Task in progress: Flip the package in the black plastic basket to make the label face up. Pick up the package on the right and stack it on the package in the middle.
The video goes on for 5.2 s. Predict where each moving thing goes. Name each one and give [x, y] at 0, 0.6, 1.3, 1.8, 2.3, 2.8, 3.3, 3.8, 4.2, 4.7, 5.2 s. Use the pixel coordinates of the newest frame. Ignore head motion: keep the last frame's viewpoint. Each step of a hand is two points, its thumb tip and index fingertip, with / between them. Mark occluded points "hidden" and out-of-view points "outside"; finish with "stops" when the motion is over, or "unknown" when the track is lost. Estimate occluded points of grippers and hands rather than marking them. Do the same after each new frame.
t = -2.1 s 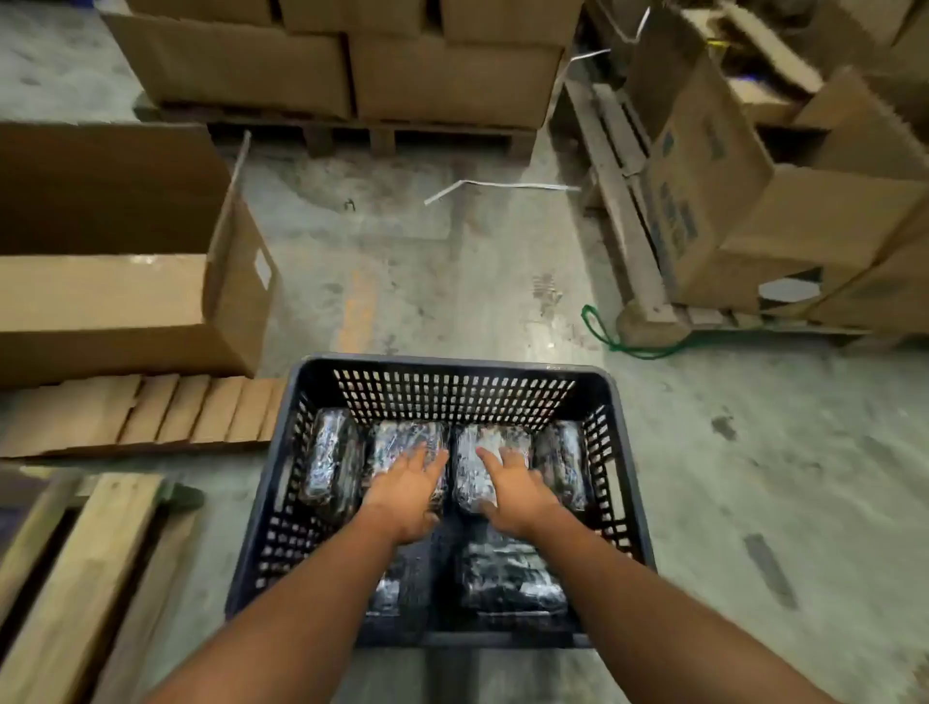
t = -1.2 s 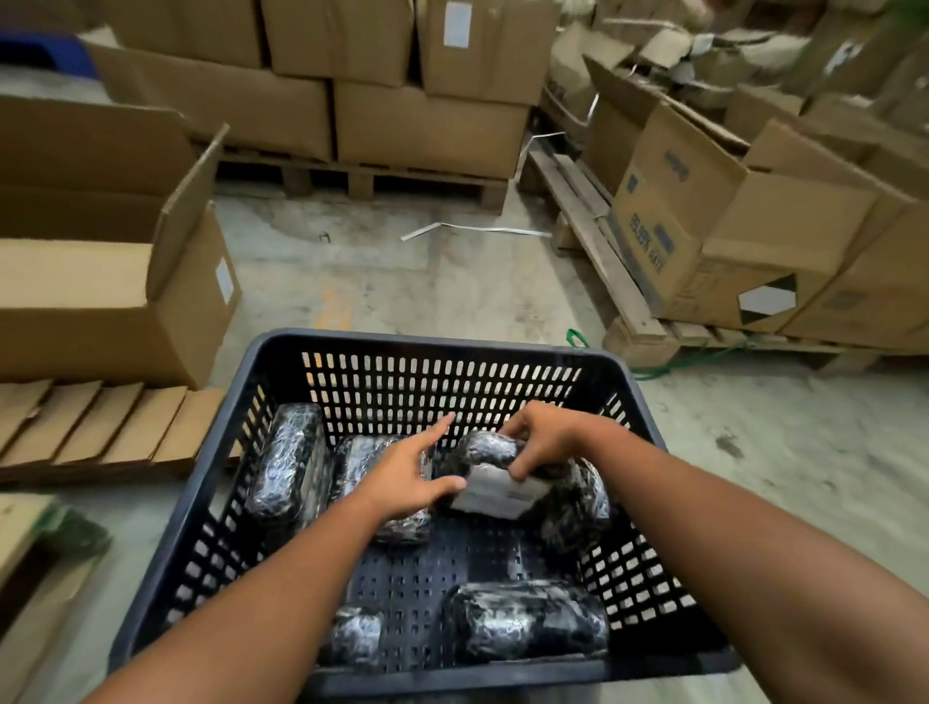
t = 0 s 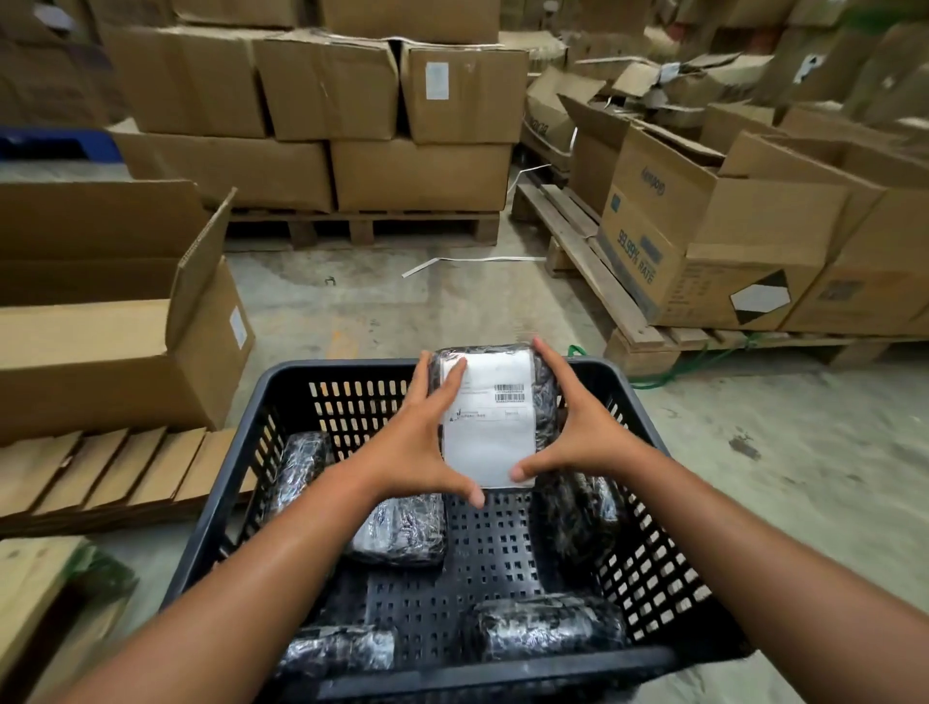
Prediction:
black plastic-wrapped package with white label: [492, 417] [487, 473] [488, 481] [509, 516] stops
black plastic-wrapped package with white label: [584, 511] [584, 511] [584, 511] [561, 491] [561, 489] [559, 432] [486, 407] [502, 423] [513, 473] [499, 482] [506, 485]
left hand: [489, 504]/[462, 358] [487, 553]/[454, 424] [494, 565]/[464, 464] [489, 561]/[477, 472] [491, 560]/[481, 475] [574, 521]/[542, 398] [456, 418]/[430, 354] [513, 504]/[464, 361] [513, 544]/[477, 420] [492, 554]/[465, 437] [495, 545]/[475, 439]
right hand: [511, 481]/[530, 342] [507, 542]/[517, 411] [506, 547]/[507, 484] [539, 483]/[566, 436] [549, 469]/[552, 417] [554, 386]/[564, 354] [506, 441]/[548, 334] [508, 501]/[538, 360] [515, 534]/[536, 415] [517, 541]/[526, 432] [535, 518]/[529, 424]

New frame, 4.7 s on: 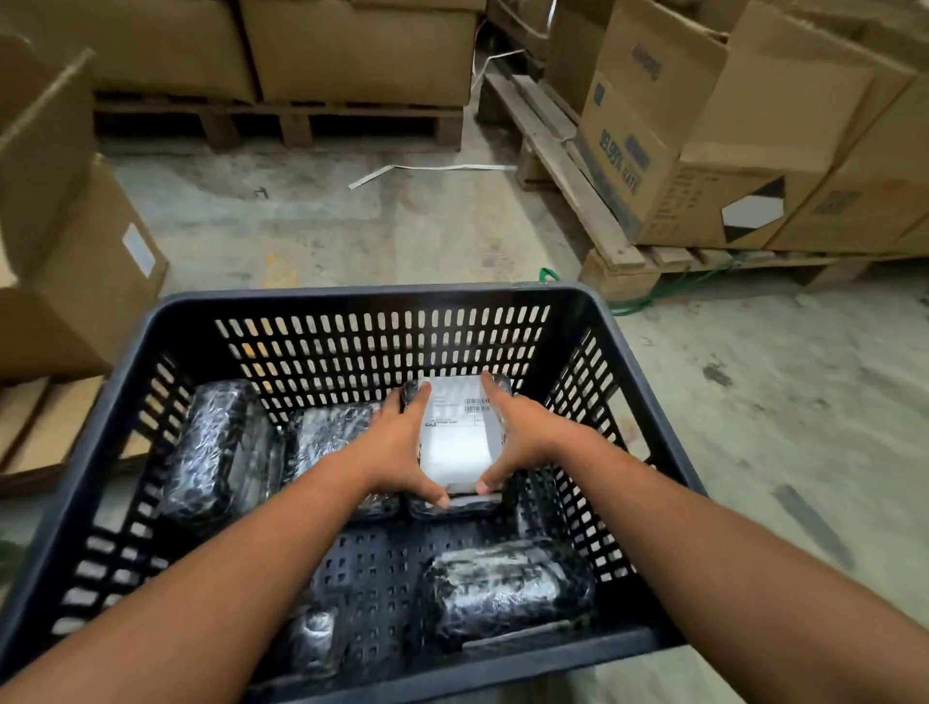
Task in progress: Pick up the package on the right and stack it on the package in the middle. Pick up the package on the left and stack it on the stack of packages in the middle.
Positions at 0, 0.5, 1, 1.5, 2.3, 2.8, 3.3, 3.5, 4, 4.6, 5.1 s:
black plastic-wrapped package with white label: [456, 435] [461, 444] [460, 484] stops
black plastic-wrapped package with white label: [508, 591] [508, 591] [520, 586] [488, 542] [492, 364] [467, 408] [460, 410] [458, 411] [464, 409] [476, 407] [476, 407]
left hand: [451, 507]/[420, 378] [453, 501]/[431, 381] [482, 618]/[519, 556] [465, 550]/[482, 479] [436, 361]/[388, 259] [447, 504]/[417, 347] [450, 485]/[417, 356] [443, 484]/[417, 357] [451, 479]/[411, 359] [267, 511]/[256, 370] [225, 534]/[236, 390]
right hand: [480, 492]/[490, 370] [498, 469]/[493, 363] [554, 532]/[509, 426] [548, 547]/[505, 472] [511, 466]/[589, 278] [496, 482]/[513, 329] [489, 473]/[497, 348] [490, 473]/[492, 346] [486, 479]/[494, 348] [300, 474]/[294, 387] [371, 513]/[305, 441]

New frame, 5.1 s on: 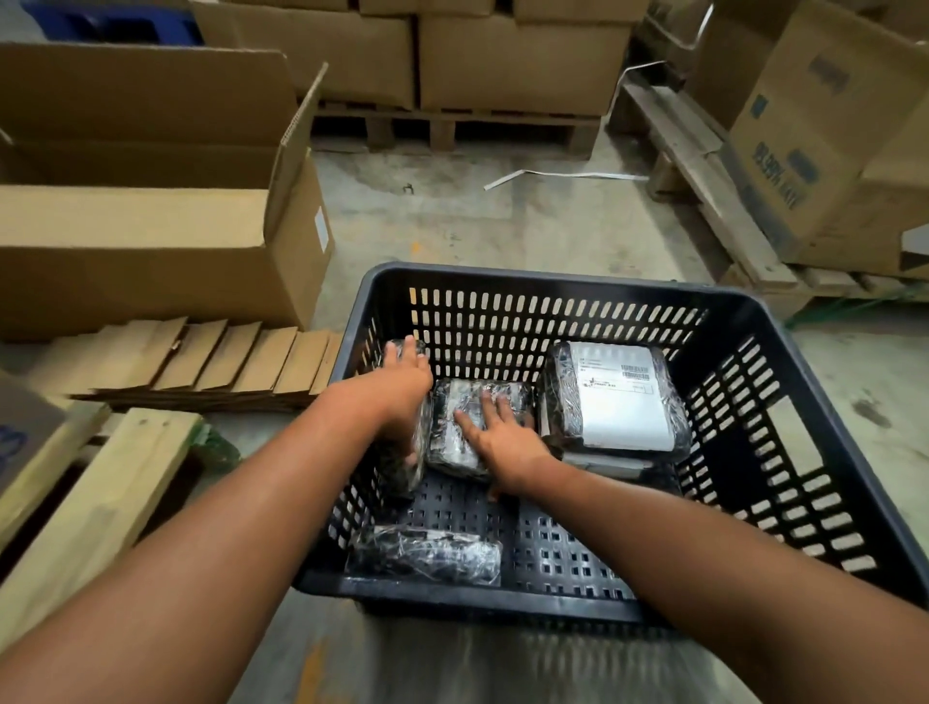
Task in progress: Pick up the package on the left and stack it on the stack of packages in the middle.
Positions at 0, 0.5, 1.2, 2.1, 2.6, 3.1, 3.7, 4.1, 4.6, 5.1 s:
black plastic-wrapped package with white label: [476, 428] [478, 416] [500, 384] [531, 389] [494, 436] [502, 421] [509, 463] stops
black plastic-wrapped package with white label: [402, 428] [402, 428] [402, 428] [402, 428] [402, 428] [402, 428] [402, 428] [396, 412] [417, 413] [448, 415]
left hand: [408, 463]/[420, 348] [405, 456]/[417, 346] [455, 404]/[465, 295] [467, 396]/[462, 299] [469, 468]/[463, 387] [478, 477]/[458, 399] [453, 398]/[479, 367] [400, 344]/[444, 314] [365, 366]/[371, 276] [357, 362]/[374, 271]
right hand: [503, 479]/[455, 404] [481, 450]/[443, 432] [519, 370]/[493, 330] [522, 466]/[537, 314] [508, 494]/[496, 370] [511, 489]/[531, 431] [505, 475]/[516, 435] [432, 434]/[408, 379] [395, 446]/[399, 386] [463, 399]/[461, 346]

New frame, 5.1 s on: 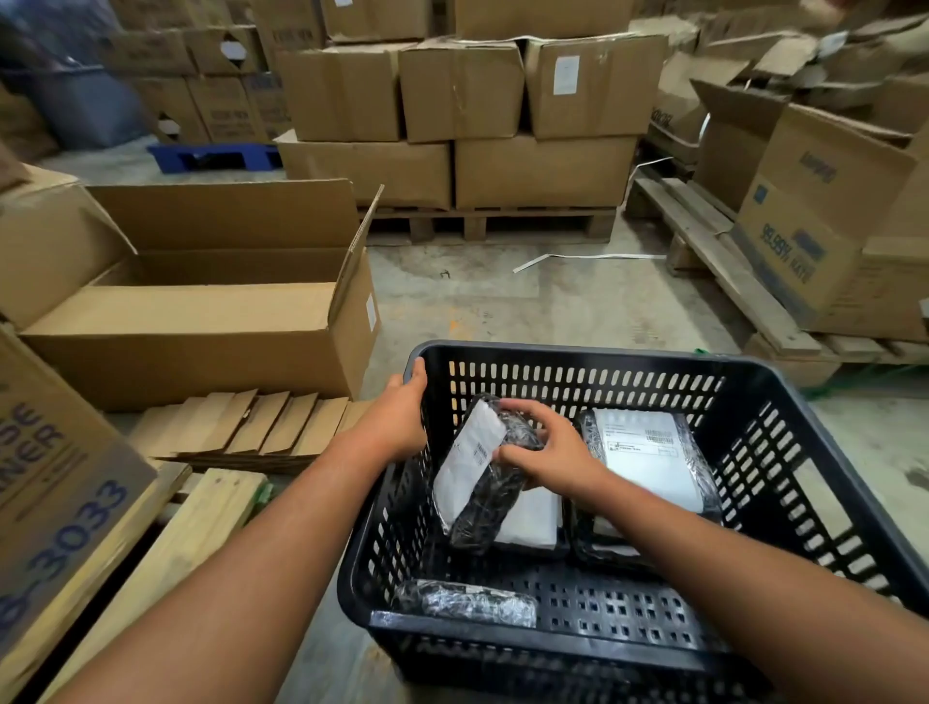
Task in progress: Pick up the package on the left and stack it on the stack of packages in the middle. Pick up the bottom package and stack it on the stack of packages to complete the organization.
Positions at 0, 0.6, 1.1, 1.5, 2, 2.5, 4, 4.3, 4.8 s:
black plastic-wrapped package with white label: [485, 473] [563, 411] [530, 451] [521, 463] [526, 468] [525, 475] hidden hidden [524, 516]
black plastic-wrapped package with white label: [469, 604] [469, 604] [469, 604] [469, 604] [469, 604] [469, 604] [516, 506] [549, 467] [529, 434]
left hand: [405, 426]/[420, 348] [518, 428]/[498, 340] [503, 466]/[479, 384] [509, 497]/[479, 416] [505, 540]/[483, 425] [500, 530]/[493, 426] [465, 492]/[483, 458] [501, 467]/[517, 379] [499, 506]/[487, 362]
right hand: [498, 459]/[495, 412] [577, 368]/[578, 335] [534, 523]/[544, 391] [538, 525]/[533, 408] [548, 528]/[538, 423] [543, 530]/[522, 438] [527, 521]/[509, 407] [558, 444]/[565, 354] [527, 495]/[553, 371]

